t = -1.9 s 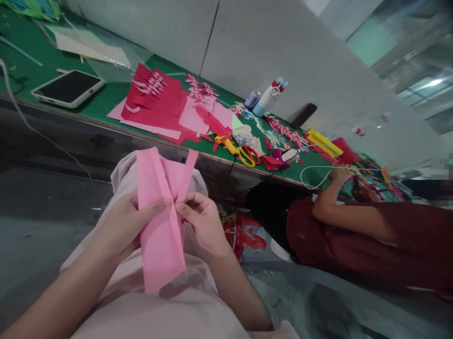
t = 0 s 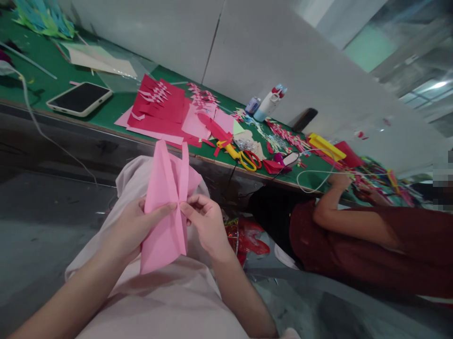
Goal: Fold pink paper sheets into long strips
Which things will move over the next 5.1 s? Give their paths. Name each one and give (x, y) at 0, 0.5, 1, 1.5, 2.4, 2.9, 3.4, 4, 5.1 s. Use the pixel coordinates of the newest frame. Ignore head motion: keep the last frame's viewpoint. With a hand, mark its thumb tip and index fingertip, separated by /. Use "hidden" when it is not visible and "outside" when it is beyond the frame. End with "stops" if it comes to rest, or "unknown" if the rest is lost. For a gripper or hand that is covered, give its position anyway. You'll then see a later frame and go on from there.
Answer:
pink paper sheet: (163, 212) (160, 210) (159, 210) (157, 206) (156, 203) (155, 200) (155, 198) (154, 197) (151, 195)
narrow pink paper strip: (183, 193) (181, 192) (182, 194) (177, 190) (178, 190) (174, 185) (181, 185) (174, 183) (174, 182)
left hand: (180, 205)/(171, 204) (176, 206)/(167, 204) (176, 206)/(166, 204) (169, 207)/(162, 205) (171, 198)/(160, 201) (169, 196)/(158, 198) (168, 194)/(158, 196) (165, 193)/(154, 195) (163, 194)/(151, 195)
right hand: (180, 204)/(184, 207) (179, 207)/(182, 209) (177, 207)/(181, 210) (175, 213)/(179, 214) (175, 213)/(180, 216) (174, 218)/(177, 217) (175, 216)/(179, 216) (174, 219)/(177, 218) (171, 224)/(176, 221)

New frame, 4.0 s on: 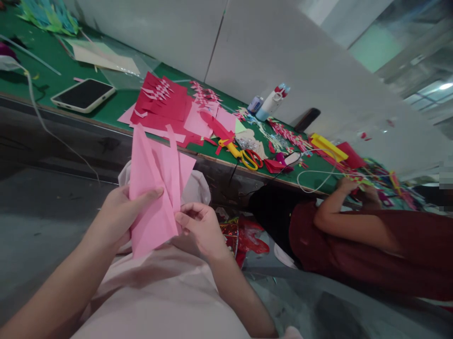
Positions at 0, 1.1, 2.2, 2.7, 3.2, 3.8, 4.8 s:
left hand: (166, 189)/(155, 191) (163, 189)/(151, 190) (160, 186)/(149, 189) (161, 186)/(149, 188) (157, 185)/(147, 188) stops
right hand: (174, 214)/(177, 214) (171, 219)/(176, 217) (172, 220)/(176, 219) (172, 220)/(178, 220) (169, 222)/(176, 221) (167, 225)/(172, 222) (172, 225)/(180, 223)

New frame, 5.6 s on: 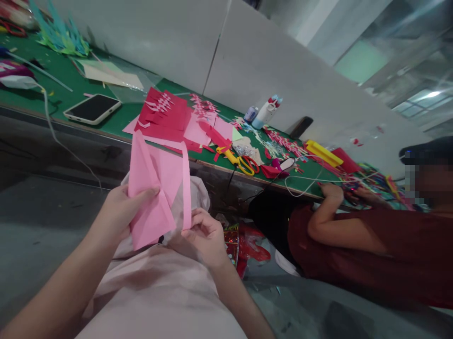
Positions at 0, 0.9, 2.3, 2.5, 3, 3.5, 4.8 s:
pink paper sheet: (152, 191) (138, 163) (162, 174) (171, 180) (176, 207) (153, 238) (149, 206)
narrow pink paper strip: (187, 186) (189, 105) (190, 124) stops
left hand: (161, 189)/(152, 188) (145, 156)/(143, 164) (175, 171)/(171, 169) (168, 178)/(157, 162) (152, 185)/(153, 191) (149, 206)/(154, 203) unknown
right hand: (180, 231)/(189, 232) (193, 108)/(196, 113) (165, 149)/(170, 154) (173, 166)/(173, 169) (179, 189)/(173, 182) (151, 210)/(155, 192) (176, 193)/(176, 200)

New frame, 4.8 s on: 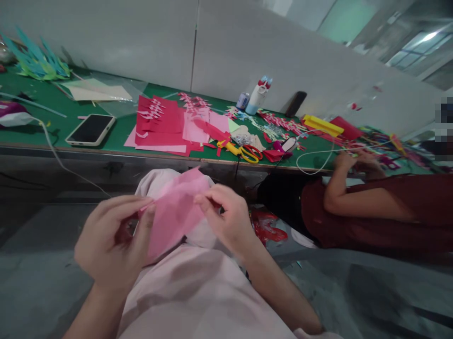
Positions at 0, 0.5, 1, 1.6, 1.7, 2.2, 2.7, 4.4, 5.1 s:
pink paper sheet: (173, 213) (171, 184) (179, 191) (187, 189) (187, 194) (171, 199) (175, 232) (189, 226) (177, 220)
right hand: (196, 196)/(196, 203) (192, 196)/(191, 197) (206, 212)/(208, 207) (174, 219)/(173, 195) (173, 220)/(171, 196) (173, 221)/(174, 204) (176, 217)/(175, 219) (182, 194)/(188, 200) (190, 200)/(185, 199)

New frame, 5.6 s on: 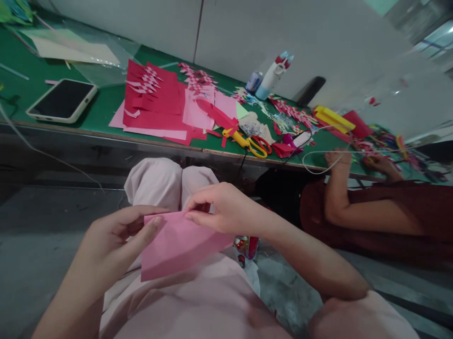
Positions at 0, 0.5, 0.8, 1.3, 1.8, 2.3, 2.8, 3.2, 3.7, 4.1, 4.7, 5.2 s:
pink paper sheet: (182, 243) (176, 243) (177, 241) (178, 248) (173, 244) (153, 247) (159, 239) (177, 191) (173, 143) (178, 143) stops
left hand: (163, 222)/(167, 215) (170, 212)/(167, 209) (162, 208)/(163, 215) (158, 204)/(162, 215) (167, 217)/(167, 216) (141, 209)/(135, 207) (136, 193)/(128, 195) (144, 157)/(139, 164) (161, 119)/(157, 127) (172, 145)/(179, 130) (173, 145)/(182, 123) (172, 148)/(181, 127)
right hand: (188, 216)/(186, 221) (174, 211)/(176, 216) (172, 222)/(179, 218) (174, 218)/(177, 218) (178, 218)/(179, 222) (194, 211)/(194, 214) (216, 196)/(215, 200) (217, 154)/(212, 155) (189, 133)/(188, 124) (179, 150)/(183, 131) (179, 144)/(178, 129) (197, 142)/(201, 130)

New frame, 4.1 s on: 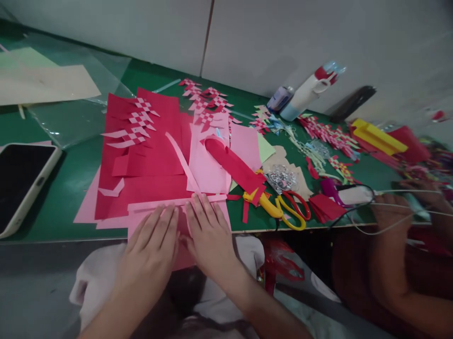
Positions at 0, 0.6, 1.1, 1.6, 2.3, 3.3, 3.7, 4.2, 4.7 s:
left hand: (169, 240)/(179, 214) (171, 239)/(183, 210) (170, 239)/(183, 210) (175, 238)/(185, 207) (176, 230)/(180, 210) (164, 229)/(144, 205) (165, 234)/(142, 206) (172, 228)/(154, 206) (167, 230)/(159, 205)
right hand: (181, 234)/(186, 202) (180, 233)/(179, 204) (207, 223)/(212, 199) (206, 220)/(214, 198) (187, 227)/(188, 204) (187, 226)/(189, 203) (188, 227)/(189, 203) (189, 228)/(190, 203) (180, 230)/(180, 205)

